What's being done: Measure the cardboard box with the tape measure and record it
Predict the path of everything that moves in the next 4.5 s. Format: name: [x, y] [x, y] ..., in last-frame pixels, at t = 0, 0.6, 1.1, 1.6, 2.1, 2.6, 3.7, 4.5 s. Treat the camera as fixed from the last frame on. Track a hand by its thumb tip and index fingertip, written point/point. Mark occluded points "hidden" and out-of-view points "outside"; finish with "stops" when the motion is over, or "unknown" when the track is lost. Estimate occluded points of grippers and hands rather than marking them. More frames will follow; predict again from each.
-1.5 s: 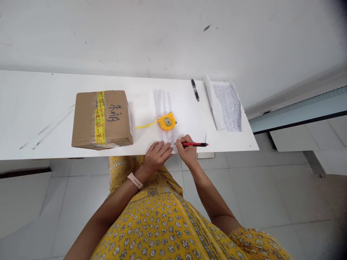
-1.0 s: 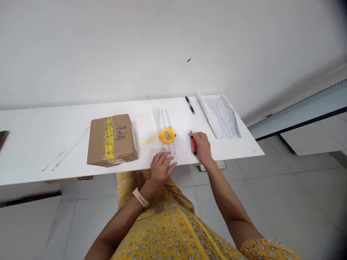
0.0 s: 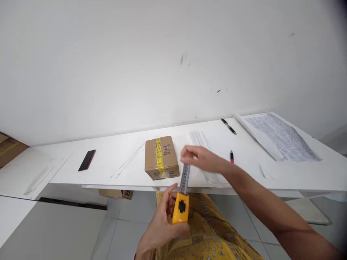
cardboard box with yellow tape: [162, 157] [162, 157] [162, 157] [162, 157] [162, 157] [162, 157] [161, 158] [158, 144]
yellow tape measure: [181, 209] [167, 223] [162, 220] [127, 164] [136, 160] [136, 161] [132, 207] [153, 157]
left hand: [191, 228]/[179, 186] [159, 216]/[168, 201] [157, 219]/[163, 199] [122, 158]/[127, 156] [130, 154]/[135, 154] [132, 157]/[137, 157] [127, 214]/[136, 189] [154, 153]/[158, 151]
right hand: [178, 159]/[182, 161] [153, 137]/[160, 143] [157, 132]/[164, 138] [174, 158]/[180, 160] [170, 160]/[175, 161] [170, 159]/[175, 162] [167, 171]/[162, 158] [160, 131]/[154, 128]

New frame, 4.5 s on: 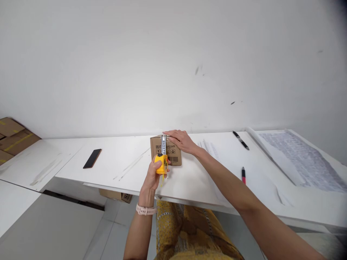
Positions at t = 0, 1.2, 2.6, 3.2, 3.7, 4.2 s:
yellow tape measure: [161, 164] [164, 176] [233, 152] [220, 161] stops
red and black pen: [243, 176] [243, 176] [249, 178] [270, 188] [270, 194] [263, 195]
left hand: [162, 160]/[165, 158] [164, 180]/[165, 166] [230, 159]/[237, 147] [223, 192]/[229, 182] [233, 202]/[236, 197] [231, 202]/[236, 199]
right hand: [170, 137]/[163, 133] [170, 132]/[165, 130] [241, 171]/[245, 166] [260, 182]/[261, 181] [239, 186]/[243, 188] [238, 187]/[247, 196]

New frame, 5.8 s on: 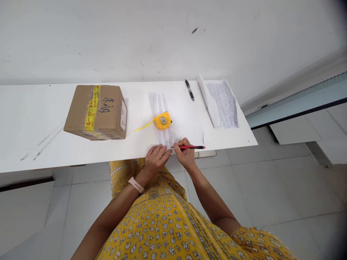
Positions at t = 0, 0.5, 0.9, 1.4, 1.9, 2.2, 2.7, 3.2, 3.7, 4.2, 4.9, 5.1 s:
cardboard box with yellow tape: [97, 112] [97, 112] [97, 112] [97, 112] [97, 112] [97, 112] [97, 112] [97, 112] [97, 112] [97, 112] [97, 112] [97, 119]
yellow tape measure: [163, 121] [163, 121] [163, 121] [163, 121] [163, 121] [163, 121] [164, 122] [125, 180] [82, 200] [80, 196] [38, 164] [61, 156]
red and black pen: [190, 147] [191, 147] [192, 147] [192, 147] [193, 147] [195, 136] [171, 140] stops
left hand: [168, 155]/[171, 151] [168, 155]/[172, 151] [169, 154]/[171, 151] [169, 155]/[172, 151] [168, 155]/[172, 151] [169, 155]/[171, 152] [173, 126]/[163, 113] [129, 187]/[119, 154] [57, 198]/[91, 174] [59, 189]/[90, 172] [25, 168]/[34, 149] [44, 154]/[57, 143]
right hand: [175, 143]/[179, 148] [175, 143]/[180, 148] [176, 143]/[180, 148] [176, 143]/[181, 148] [178, 142]/[182, 147] [188, 131]/[184, 126] [188, 128]/[182, 125] [130, 151]/[132, 149] [85, 87]/[93, 93] [89, 91]/[102, 99] [125, 113]/[121, 111] [118, 131]/[119, 116]

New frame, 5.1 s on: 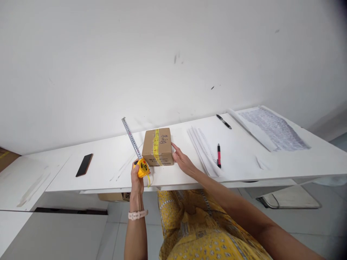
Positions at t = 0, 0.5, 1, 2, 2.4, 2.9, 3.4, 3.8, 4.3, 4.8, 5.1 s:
cardboard box with yellow tape: [158, 147] [161, 154] [160, 154] [160, 154] [161, 154] [168, 156] [163, 153] [163, 151] [163, 150] [156, 155] [154, 150]
yellow tape measure: [142, 168] [137, 185] [129, 194] [123, 199] [146, 185] [150, 188] [178, 207] [186, 209] [191, 206] [172, 206] [186, 212]
left hand: [138, 164]/[139, 160] [134, 182]/[140, 172] [127, 188]/[139, 182] [119, 196]/[133, 186] [141, 184]/[144, 173] [150, 190]/[150, 174] [174, 203]/[175, 191] [182, 206]/[182, 193] [194, 204]/[187, 191] [177, 209]/[161, 194] [190, 218]/[180, 196]
right hand: [173, 153]/[172, 143] [176, 158]/[173, 144] [184, 140]/[176, 136] [179, 150]/[175, 140] [178, 158]/[176, 147] [169, 131]/[167, 138] [162, 128]/[156, 123] [160, 131]/[152, 133] [158, 131]/[152, 134] [156, 152]/[155, 149] [191, 142]/[181, 136]

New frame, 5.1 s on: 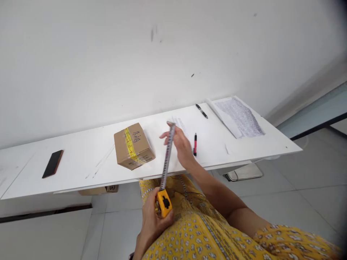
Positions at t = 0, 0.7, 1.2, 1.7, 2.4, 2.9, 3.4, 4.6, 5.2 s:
yellow tape measure: [164, 204] [171, 153] [168, 137] stops
red and black pen: [195, 144] [195, 144] [204, 142] [216, 156] [217, 160] [216, 161] [218, 161] stops
left hand: [167, 209]/[158, 189] [175, 158]/[164, 138] [176, 140]/[172, 132] [195, 166]/[197, 165] stops
right hand: [168, 138]/[158, 131] [201, 137]/[203, 143] [205, 134]/[198, 133] [211, 146]/[204, 148] [200, 156]/[207, 162] stops

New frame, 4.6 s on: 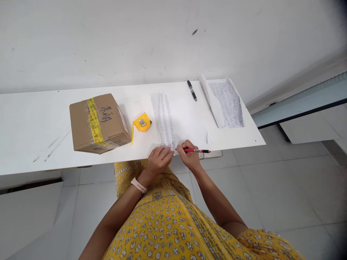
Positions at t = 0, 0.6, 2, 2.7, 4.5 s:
yellow tape measure: [143, 123] [143, 123] [154, 150] [102, 223] hidden
red and black pen: [194, 150] [195, 150] [179, 136] hidden [177, 139]
left hand: [170, 155]/[174, 153] [170, 155]/[174, 153] [163, 157]/[144, 133] [91, 239]/[112, 183] unknown
right hand: [179, 145]/[184, 151] [179, 145]/[185, 150] [183, 132]/[177, 127] [76, 99]/[89, 100] [125, 127]/[118, 123]

